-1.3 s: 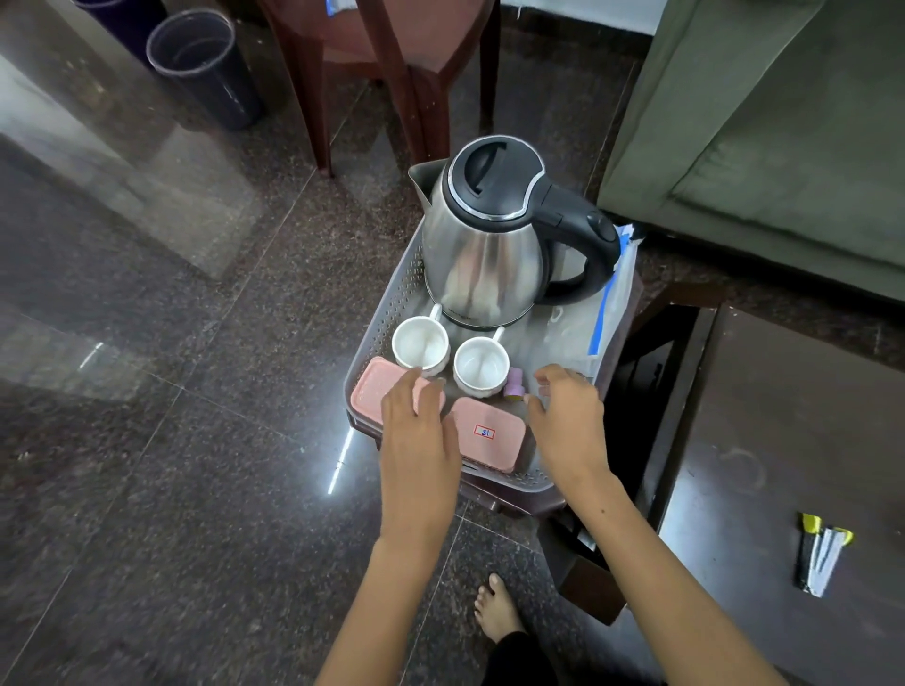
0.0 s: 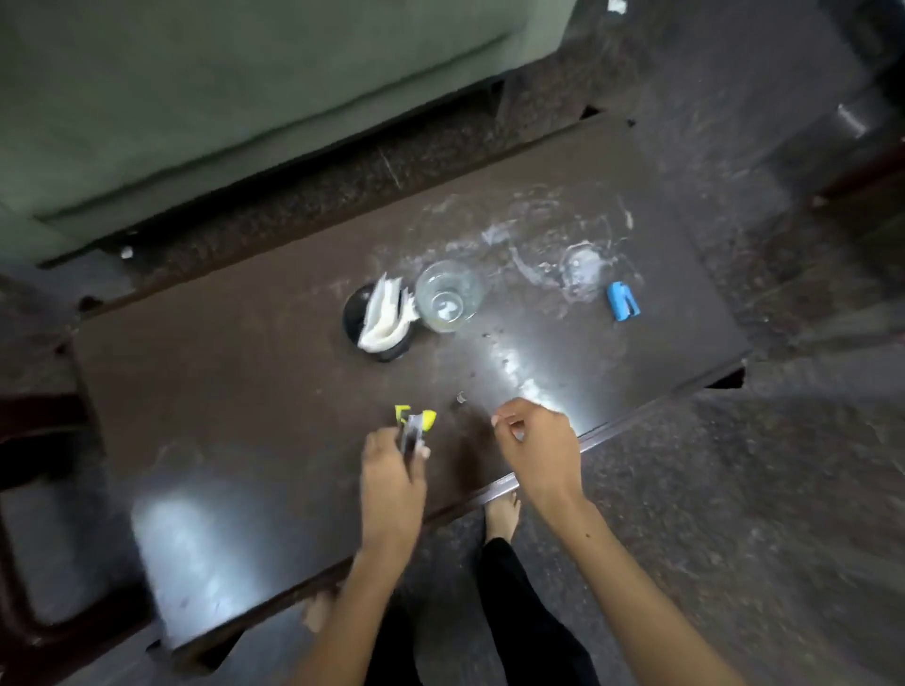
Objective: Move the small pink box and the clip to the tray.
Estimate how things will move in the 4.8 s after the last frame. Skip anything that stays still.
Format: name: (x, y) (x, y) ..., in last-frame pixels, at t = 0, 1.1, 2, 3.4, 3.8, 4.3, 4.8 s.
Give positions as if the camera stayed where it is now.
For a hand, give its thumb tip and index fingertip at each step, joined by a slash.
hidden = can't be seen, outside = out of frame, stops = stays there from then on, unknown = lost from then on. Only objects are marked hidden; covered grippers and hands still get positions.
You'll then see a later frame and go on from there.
bunch of yellow-tipped sachets: (413, 430) (489, 393) outside outside outside outside outside
blue plastic clip: (622, 300) (526, 368) outside outside stops
left hand: (420, 452)/(408, 443) (493, 410)/(479, 400) outside outside outside outside outside
right hand: (502, 420)/(494, 419) (511, 379)/(516, 366) outside outside outside outside outside

